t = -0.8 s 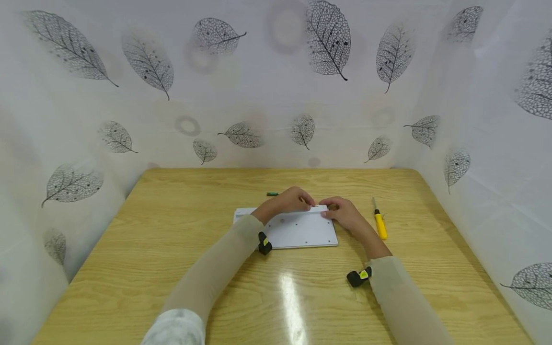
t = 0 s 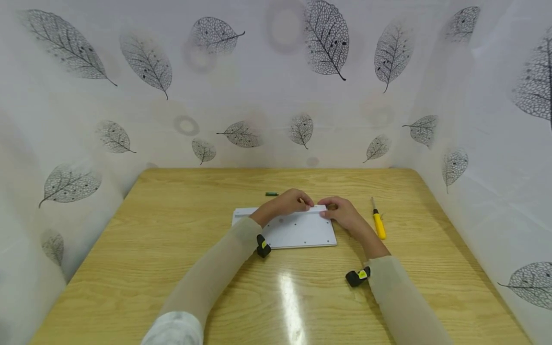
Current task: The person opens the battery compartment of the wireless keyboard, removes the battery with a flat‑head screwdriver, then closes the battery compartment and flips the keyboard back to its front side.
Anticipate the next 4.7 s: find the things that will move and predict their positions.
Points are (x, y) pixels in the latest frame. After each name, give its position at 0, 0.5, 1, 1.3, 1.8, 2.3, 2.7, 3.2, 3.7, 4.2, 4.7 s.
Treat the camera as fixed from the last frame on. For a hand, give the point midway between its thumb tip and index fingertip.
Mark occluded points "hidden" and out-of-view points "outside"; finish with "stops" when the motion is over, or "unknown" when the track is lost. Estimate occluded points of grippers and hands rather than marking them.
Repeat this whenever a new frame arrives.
white wireless keyboard: (284, 227) (284, 227) (284, 227) (284, 227) (284, 227) (284, 224) (285, 220) (288, 212) (295, 204) (307, 195) (318, 189)
left hand: (311, 207) (318, 206) (325, 207) (328, 209) (328, 209) (328, 204) (326, 195) (321, 178) (318, 159) (321, 143) (318, 137)
right hand: (319, 208) (325, 208) (331, 225) (335, 232) (334, 235) (337, 233) (336, 225) (334, 209) (336, 189) (344, 172) (339, 165)

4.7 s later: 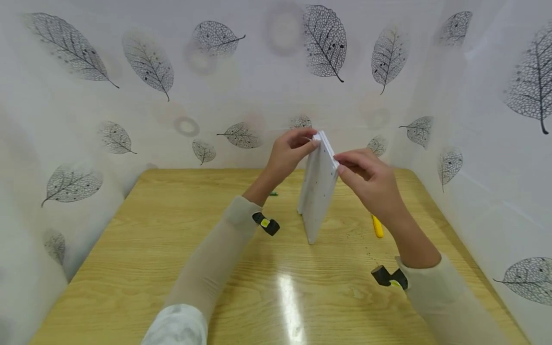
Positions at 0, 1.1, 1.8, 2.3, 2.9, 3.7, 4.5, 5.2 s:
white wireless keyboard: (317, 188) (309, 190) (301, 190) (290, 192) (280, 196) (262, 206) (270, 216) (281, 220)
left hand: (317, 138) (310, 151) (301, 162) (278, 167) (253, 173) (219, 189) (221, 212) (232, 220)
right hand: (337, 164) (317, 171) (303, 173) (291, 180) (280, 195) (291, 216) (307, 212) (322, 210)

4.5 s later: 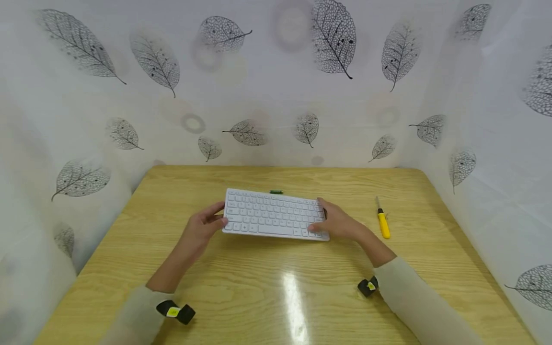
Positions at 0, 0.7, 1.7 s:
white wireless keyboard: (275, 215) (286, 218) (291, 219)
left hand: (226, 210) (237, 218) (242, 220)
right hand: (313, 211) (327, 210) (333, 209)

